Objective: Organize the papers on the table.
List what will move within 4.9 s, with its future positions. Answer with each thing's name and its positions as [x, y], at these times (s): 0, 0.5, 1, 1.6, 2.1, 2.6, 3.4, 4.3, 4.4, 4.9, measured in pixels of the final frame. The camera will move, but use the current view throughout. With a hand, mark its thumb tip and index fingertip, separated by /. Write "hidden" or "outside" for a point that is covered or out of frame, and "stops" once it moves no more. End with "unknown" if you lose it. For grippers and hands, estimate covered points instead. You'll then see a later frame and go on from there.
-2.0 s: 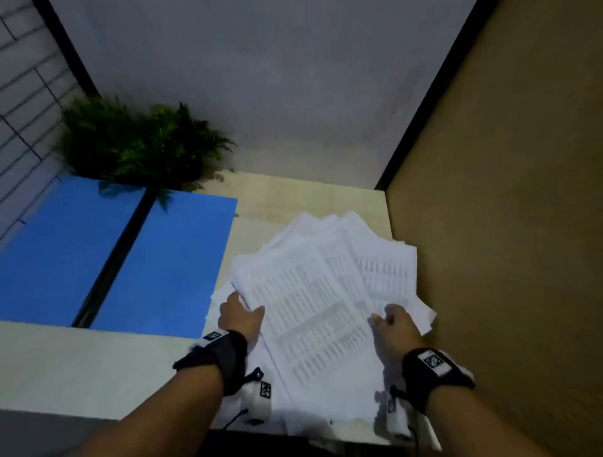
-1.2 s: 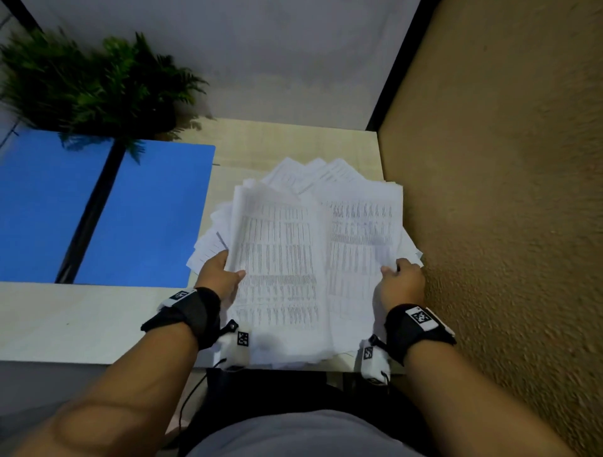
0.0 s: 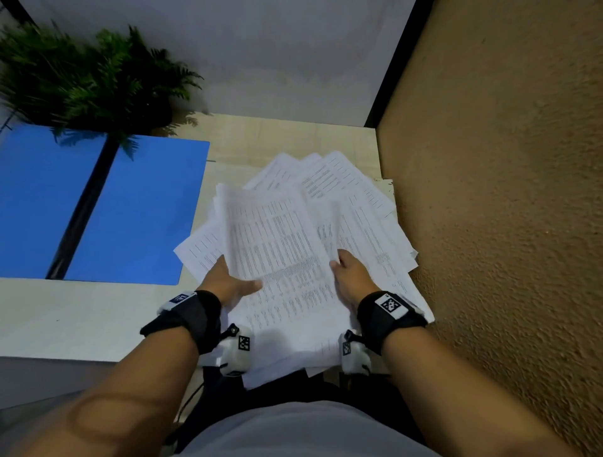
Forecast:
stack of white printed papers: [287, 273] [291, 272] [292, 272] [296, 269] [271, 277] [262, 277] [271, 275] [286, 278] [286, 282] [298, 284]
left hand: [268, 277]/[242, 258] [231, 273]/[225, 264] [236, 281]/[232, 272] [233, 281]/[228, 268] [218, 283]/[207, 278] [213, 286]/[210, 271] [211, 278]/[211, 260] [229, 279]/[230, 271] [225, 285]/[231, 279] [276, 267]/[264, 267]
right hand: [333, 259]/[323, 258] [362, 265]/[375, 258] [390, 262]/[396, 250] [358, 244]/[361, 242] [334, 250]/[346, 236] [312, 281]/[313, 271] [379, 261]/[376, 269] [355, 255]/[352, 248] [361, 249]/[355, 245] [339, 241]/[345, 246]

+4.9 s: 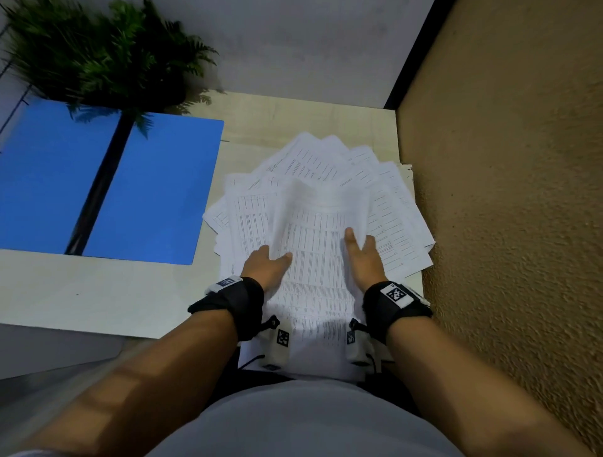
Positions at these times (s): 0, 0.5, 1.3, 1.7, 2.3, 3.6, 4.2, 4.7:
stack of white printed papers: [311, 269] [293, 259] [296, 258] [288, 265] [289, 264] [282, 245] [303, 255] [326, 250]
left hand: [290, 251]/[276, 251] [243, 256]/[233, 250] [246, 259]/[243, 255] [246, 254]/[239, 247] [264, 260]/[248, 251] [237, 239]/[239, 228] [268, 254]/[254, 216] [236, 200]/[217, 183]
right hand: [354, 227]/[360, 232] [388, 259]/[415, 267] [370, 243]/[381, 240] [521, 161]/[543, 145] [326, 238]/[328, 231] [342, 231]/[343, 232] [357, 223]/[359, 240] [364, 262]/[373, 259]

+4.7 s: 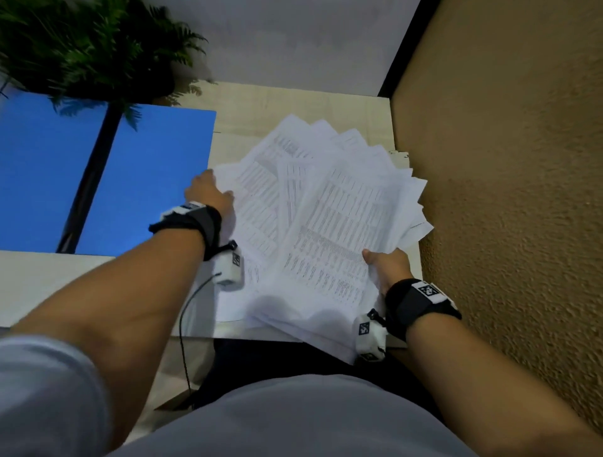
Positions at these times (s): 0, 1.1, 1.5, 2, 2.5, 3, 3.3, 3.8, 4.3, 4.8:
stack of white printed papers: [325, 240] [298, 243] [299, 242] [282, 247] [281, 249] [275, 257] [279, 255] [274, 256] [277, 257] [283, 253]
left hand: [232, 192]/[211, 175] [238, 269]/[231, 275] [234, 244]/[228, 260] [232, 238]/[210, 223] [230, 253]/[220, 245] [238, 252]/[230, 241] [239, 231]/[217, 238] [234, 260]/[224, 243] [235, 259]/[226, 245] [243, 245]/[227, 241]
right hand: [363, 251]/[372, 247] [346, 226]/[365, 215] [358, 231]/[365, 218] [316, 229]/[327, 222] [360, 225]/[384, 216] [421, 168]/[423, 165] [325, 242]/[335, 236] [356, 225]/[364, 226] [431, 167]/[434, 155] [365, 204]/[366, 182]

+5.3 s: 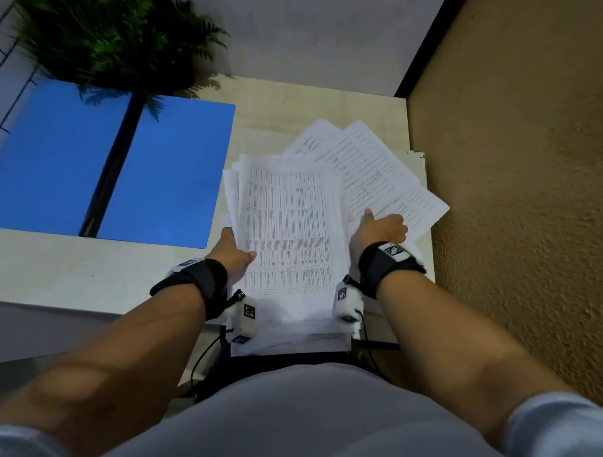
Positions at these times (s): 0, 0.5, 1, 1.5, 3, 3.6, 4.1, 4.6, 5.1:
left hand: [253, 252]/[239, 238] [255, 258]/[246, 237] [265, 232]/[239, 225] [263, 239]/[245, 232] [256, 252]/[247, 237] [254, 253]/[251, 237] [261, 256]/[250, 236] [257, 241]/[248, 240] [248, 249]/[240, 247]
right hand: [363, 210]/[383, 218] [391, 209]/[395, 208] [444, 154]/[467, 135] [370, 231]/[363, 219] [374, 212]/[390, 211] [356, 190]/[361, 199] [526, 110]/[530, 99] [334, 210]/[344, 208] [380, 239]/[379, 235]

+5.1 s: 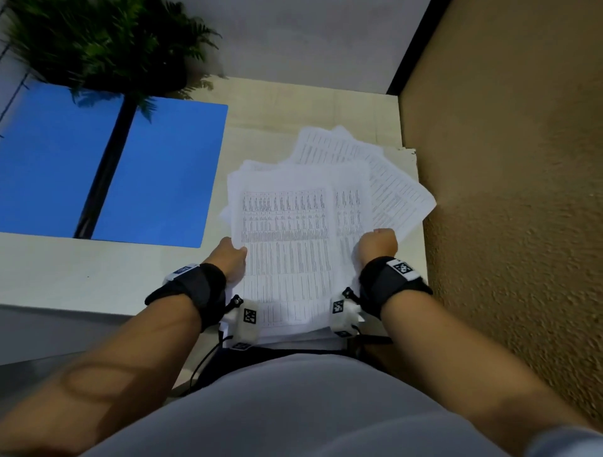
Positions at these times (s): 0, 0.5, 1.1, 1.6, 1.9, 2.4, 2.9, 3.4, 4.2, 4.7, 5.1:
stack of white printed papers: [292, 250] [290, 251] [297, 236] [300, 232] [301, 230] [287, 248] [284, 254] [296, 249] stops
left hand: [242, 247]/[234, 246] [241, 254]/[242, 243] [264, 238]/[243, 240] [267, 231]/[250, 229] [249, 231]/[238, 228] [243, 246]/[239, 232] [242, 247]/[239, 230] [248, 238]/[237, 231] [246, 238]/[238, 214] [248, 237]/[237, 226] [245, 240]/[237, 234]
right hand: [372, 234]/[371, 231] [380, 230]/[401, 240] [356, 246]/[357, 245] [367, 243]/[369, 241] [405, 230]/[400, 226] [516, 166]/[511, 160] [511, 124]/[526, 105] [359, 226]/[350, 221] [359, 221]/[368, 227] [391, 235]/[407, 231] [431, 205]/[428, 198]

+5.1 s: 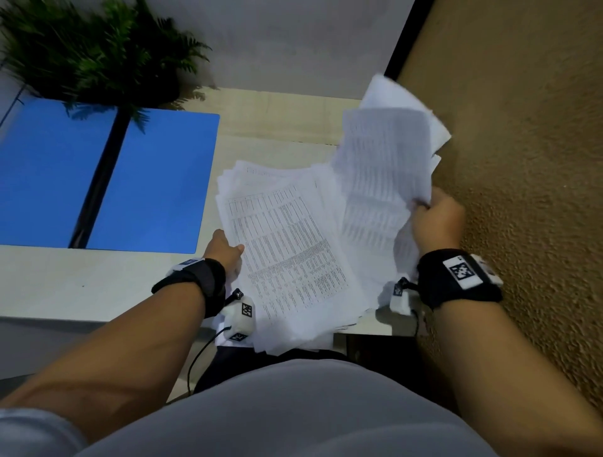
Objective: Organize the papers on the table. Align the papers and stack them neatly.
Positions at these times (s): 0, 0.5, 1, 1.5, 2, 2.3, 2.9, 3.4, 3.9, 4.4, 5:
stack of white printed papers: [290, 253] [285, 257] [300, 251] [298, 247] [291, 252] [289, 256] [288, 253] [301, 235] [296, 245] [317, 215] [319, 157]
left hand: [240, 245]/[232, 240] [239, 231]/[231, 232] [240, 221]/[234, 223] [248, 224]/[235, 231] [247, 221]/[230, 221] [243, 251]/[238, 238] [242, 243]/[228, 239] [239, 212]/[236, 231] [255, 240]/[241, 237] [279, 231]/[274, 202] [287, 168]/[259, 132]
right hand: [419, 204]/[415, 197] [442, 163]/[444, 155] [363, 231]/[362, 230] [342, 236]/[351, 217] [344, 225]/[353, 213] [347, 223]/[363, 212] [396, 207]/[400, 204] [360, 214]/[359, 205] [360, 237]/[354, 239] [347, 226]/[368, 215] [350, 173]/[385, 150]

